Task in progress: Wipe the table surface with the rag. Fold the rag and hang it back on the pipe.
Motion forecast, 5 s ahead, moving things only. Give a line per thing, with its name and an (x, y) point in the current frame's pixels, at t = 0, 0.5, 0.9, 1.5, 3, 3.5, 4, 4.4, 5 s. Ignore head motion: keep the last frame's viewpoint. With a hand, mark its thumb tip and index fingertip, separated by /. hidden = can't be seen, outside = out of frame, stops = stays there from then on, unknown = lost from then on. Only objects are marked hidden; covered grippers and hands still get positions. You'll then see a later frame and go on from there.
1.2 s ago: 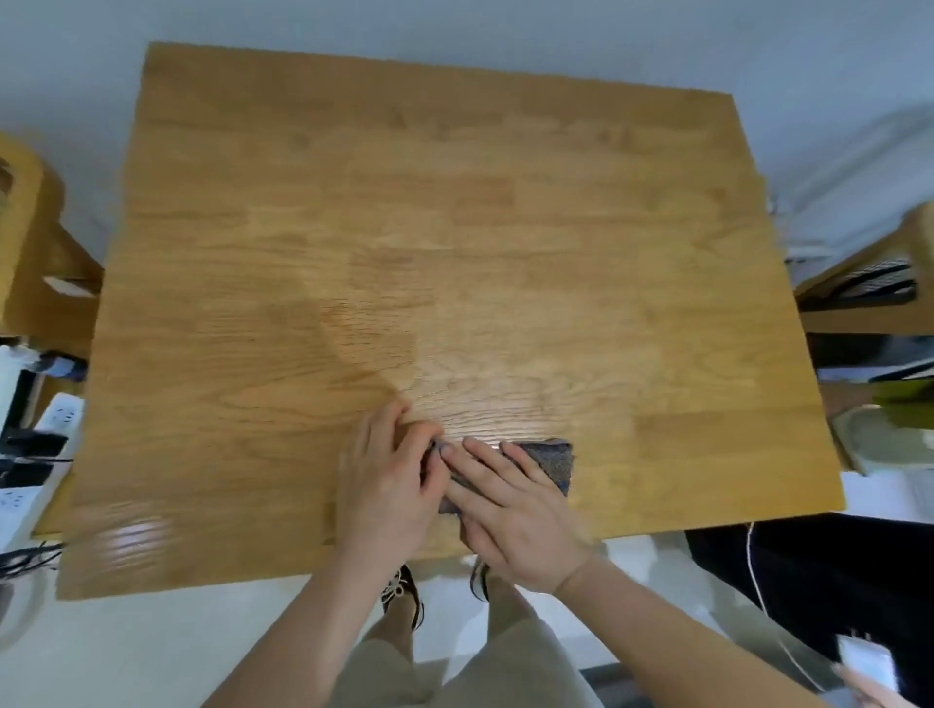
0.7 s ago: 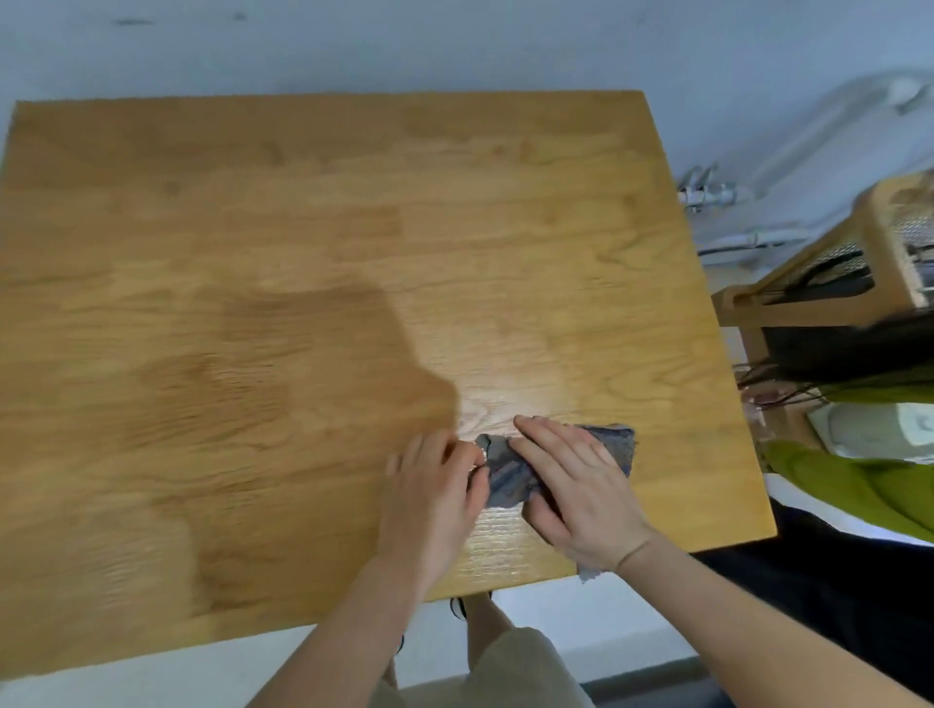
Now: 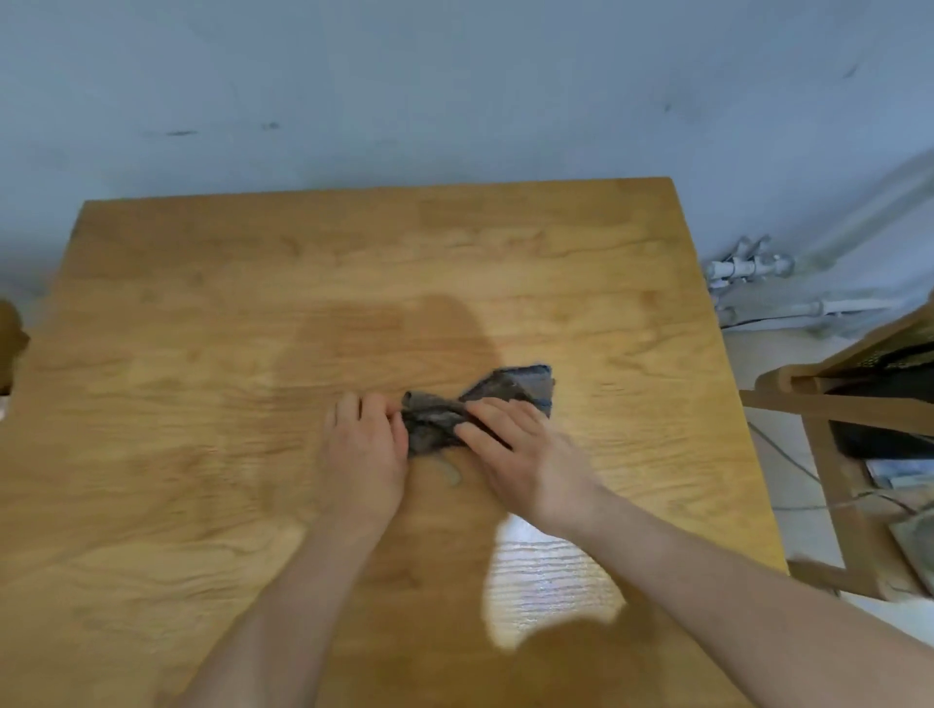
striped gray rag: (476, 410) (436, 275) (432, 270) (473, 458) (459, 417) (462, 403) (465, 403) (468, 400) (540, 409)
left hand: (388, 422)/(385, 418) (400, 340)/(393, 305) (395, 298)/(398, 294) (411, 396)/(425, 417) (382, 505)/(408, 515) (373, 366)/(383, 359) (386, 355)/(366, 339) (385, 425)/(350, 384) (533, 428)/(521, 374)
right hand: (481, 446)/(465, 425) (426, 289)/(421, 250) (436, 300)/(418, 255) (485, 396)/(459, 385) (572, 462)/(552, 463) (540, 341)/(536, 341) (549, 347)/(530, 322) (543, 349)/(538, 338) (554, 444)/(557, 393)

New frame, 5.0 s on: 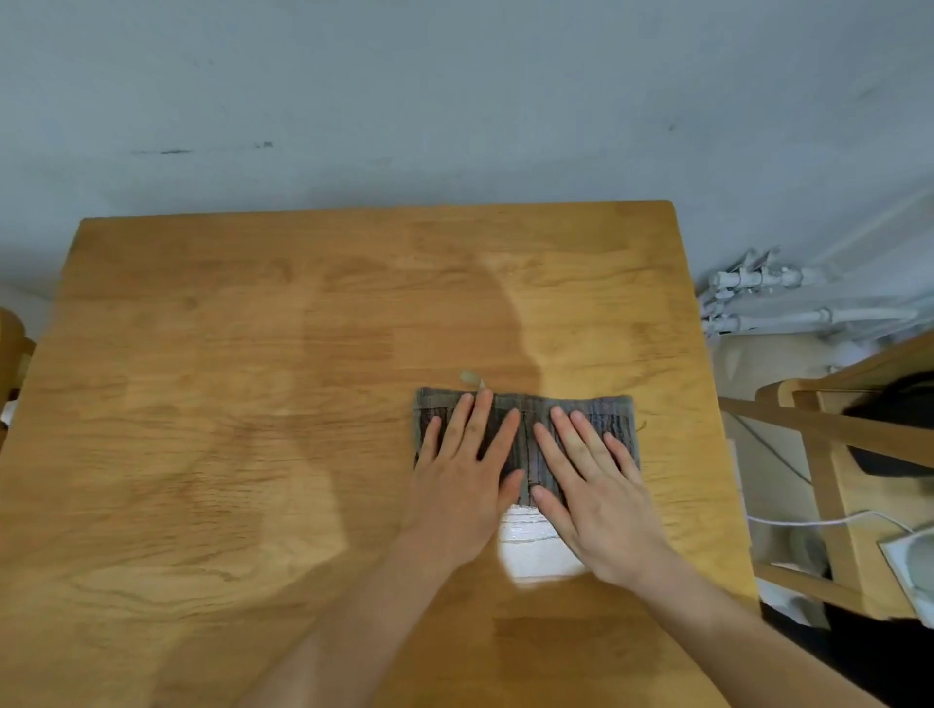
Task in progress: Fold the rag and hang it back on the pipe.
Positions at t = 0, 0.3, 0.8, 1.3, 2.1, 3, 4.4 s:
striped gray rag: (527, 445) (614, 407) (629, 369) (656, 588) (697, 643) outside outside
left hand: (519, 466)/(509, 409) (606, 432)/(601, 377) (629, 395)/(618, 342) (637, 623)/(629, 549) (652, 581)/(653, 581) (922, 343)/(887, 359) outside
right hand: (538, 483)/(545, 428) (628, 433)/(631, 382) (646, 394)/(647, 344) (694, 618)/(672, 563) (735, 592)/(756, 553) outside outside

